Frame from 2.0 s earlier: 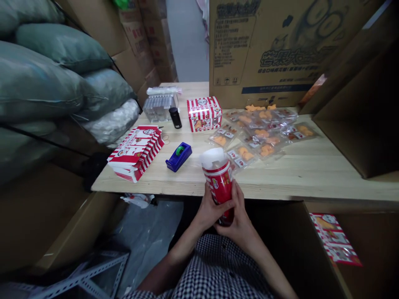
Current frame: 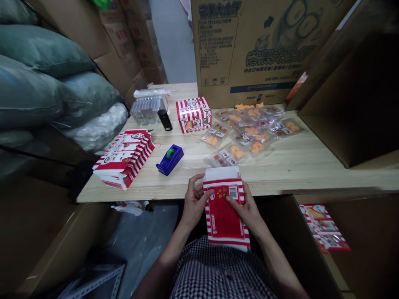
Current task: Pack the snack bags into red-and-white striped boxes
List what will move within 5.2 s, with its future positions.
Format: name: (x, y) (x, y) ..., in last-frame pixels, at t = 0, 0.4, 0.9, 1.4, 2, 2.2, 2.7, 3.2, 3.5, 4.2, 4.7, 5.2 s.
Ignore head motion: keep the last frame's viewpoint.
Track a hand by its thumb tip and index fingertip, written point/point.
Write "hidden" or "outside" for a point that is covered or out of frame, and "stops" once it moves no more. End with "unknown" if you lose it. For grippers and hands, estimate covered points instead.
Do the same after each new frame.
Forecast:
red-and-white striped box: (225, 211) (220, 220) (218, 235) (218, 228) (220, 232) (222, 232) (222, 240) (223, 233) (223, 237) (225, 233) (220, 225) (217, 218)
left hand: (213, 190)/(203, 176) (206, 190)/(205, 181) (203, 197)/(204, 199) (200, 192)/(197, 190) (207, 190)/(209, 184) (209, 194)/(214, 190) (210, 201)/(215, 203) (216, 194)/(220, 194) (214, 201)/(220, 197) (208, 214)/(219, 206) (206, 198)/(214, 194) (162, 162)/(160, 162)
right hand: (230, 197)/(236, 181) (240, 196)/(238, 183) (229, 195)/(229, 197) (228, 190)/(231, 194) (229, 190)/(226, 185) (234, 193)/(233, 192) (232, 203)/(234, 205) (232, 197)/(228, 194) (232, 201)/(228, 200) (242, 213)/(235, 204) (236, 208)/(229, 197) (231, 197)/(229, 191)

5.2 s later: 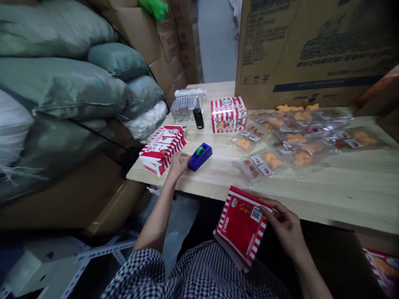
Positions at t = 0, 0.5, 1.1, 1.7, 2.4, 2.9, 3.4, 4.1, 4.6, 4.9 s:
red-and-white striped box: (241, 227) (241, 228) (249, 183) (243, 194) (228, 234) (222, 238) (236, 217) (261, 176) (256, 167) (256, 167)
clear snack bag: (262, 164) (262, 164) (262, 164) (262, 164) (262, 164) (262, 164) (262, 164) (235, 130) (249, 225) (237, 217)
left hand: (192, 158)/(190, 157) (189, 158)/(190, 160) (202, 173)/(204, 170) (236, 197)/(221, 172) (228, 209)/(234, 206) (224, 217)/(226, 194) (237, 170)/(237, 160) (228, 138)/(225, 129) (241, 212)/(248, 214) (229, 229)/(226, 184)
right hand: (262, 208)/(259, 201) (264, 211)/(262, 203) (266, 196)/(265, 189) (257, 223)/(247, 214) (253, 226)/(248, 217) (241, 221)/(241, 211) (270, 207)/(271, 203) (290, 183)/(295, 183) (290, 207)/(276, 189) (260, 186)/(257, 172)

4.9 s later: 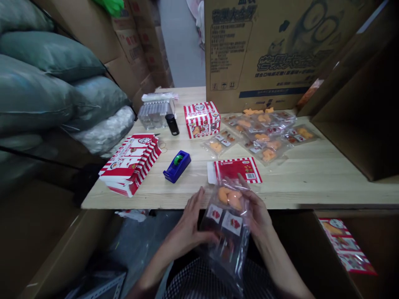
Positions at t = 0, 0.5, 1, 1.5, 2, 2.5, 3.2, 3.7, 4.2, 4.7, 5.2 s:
red-and-white striped box: (236, 170) (229, 170) (227, 186) (229, 188) (230, 188) (229, 191) (225, 189) (219, 188) (236, 177) (235, 183) (232, 183)
clear snack bag: (226, 228) (172, 184) (181, 196) (188, 200) (189, 195) (185, 194) (191, 189) (201, 184) (234, 171) (237, 176) (234, 175)
left hand: (220, 244)/(210, 194) (167, 193)/(165, 187) (173, 199)/(173, 196) (186, 200)/(185, 198) (185, 196)/(186, 193) (183, 193)/(180, 195) (189, 185)/(187, 179) (203, 184)/(207, 188) (231, 183)/(223, 163) (215, 174)/(223, 166) (223, 173)/(220, 163)
right hand: (242, 189)/(237, 176) (223, 188)/(218, 156) (220, 201)/(211, 168) (222, 206)/(209, 174) (222, 207)/(212, 174) (219, 208)/(210, 175) (214, 204)/(208, 172) (208, 202)/(209, 168) (223, 190)/(269, 170) (253, 174)/(255, 176) (246, 175)/(248, 174)

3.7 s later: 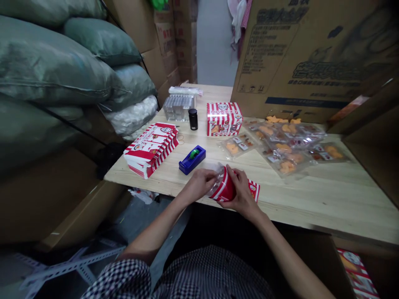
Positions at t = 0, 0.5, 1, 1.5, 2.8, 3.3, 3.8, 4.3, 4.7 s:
red-and-white striped box: (233, 188) (255, 180) (254, 186) (250, 185) (252, 200) (235, 256) (235, 257) (238, 263) (238, 260)
clear snack bag: (216, 180) (254, 174) (256, 180) (253, 178) (254, 187) hidden hidden hidden hidden
left hand: (218, 180)/(222, 185) (250, 185)/(244, 164) (236, 172)/(244, 167) (244, 173)/(240, 164) (238, 177)/(242, 184) (227, 217)/(229, 213) (224, 223)/(230, 220) (233, 229)/(241, 227) (238, 227)/(241, 223)
right hand: (219, 199)/(227, 166) (239, 190)/(292, 181) (274, 182)/(275, 184) (266, 180)/(268, 180) (273, 189)/(267, 182) (257, 226)/(255, 223) (255, 230)/(246, 225) (254, 234)/(247, 234) (250, 230)/(243, 224)

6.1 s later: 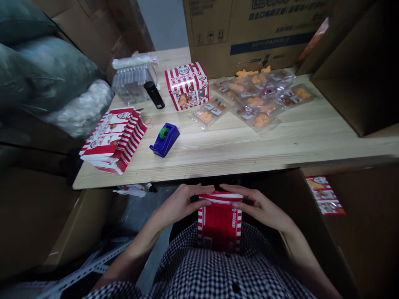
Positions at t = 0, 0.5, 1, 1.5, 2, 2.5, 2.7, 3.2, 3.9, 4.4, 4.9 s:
red-and-white striped box: (219, 222) (223, 223) (221, 218) (222, 218) (223, 220) (225, 217) (221, 213) (226, 215) (235, 190) (226, 160) (223, 154)
left hand: (212, 204)/(218, 189) (224, 196)/(222, 198) (225, 188)/(221, 191) (235, 188)/(240, 184) (235, 191)/(239, 191) (214, 195)/(218, 185) (212, 191)/(215, 189) (159, 140)/(156, 146) (154, 153)/(153, 157) (203, 159)/(206, 155) (220, 149)/(203, 133)
right hand: (235, 201)/(224, 186) (239, 201)/(226, 188) (227, 187)/(227, 188) (233, 199)/(228, 187) (234, 198)/(227, 185) (243, 198)/(234, 189) (233, 196)/(225, 189) (237, 194)/(229, 188) (254, 171)/(251, 162) (239, 161)/(232, 154) (231, 160)/(225, 142)

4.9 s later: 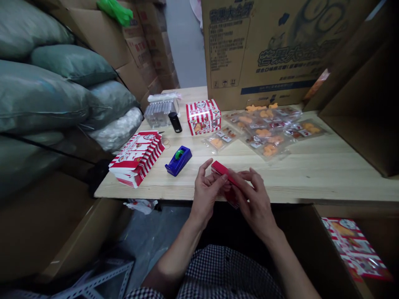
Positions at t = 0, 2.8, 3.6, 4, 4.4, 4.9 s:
red-and-white striped box: (229, 181) (346, 255) stops
red-and-white striped box: hidden (188, 171) (229, 234) (226, 231) (236, 229) (237, 209)
left hand: (227, 176)/(213, 160) (165, 192)/(172, 187) (223, 222)/(225, 219) (227, 214)/(228, 218) (237, 211)/(236, 213) (227, 216)/(215, 189)

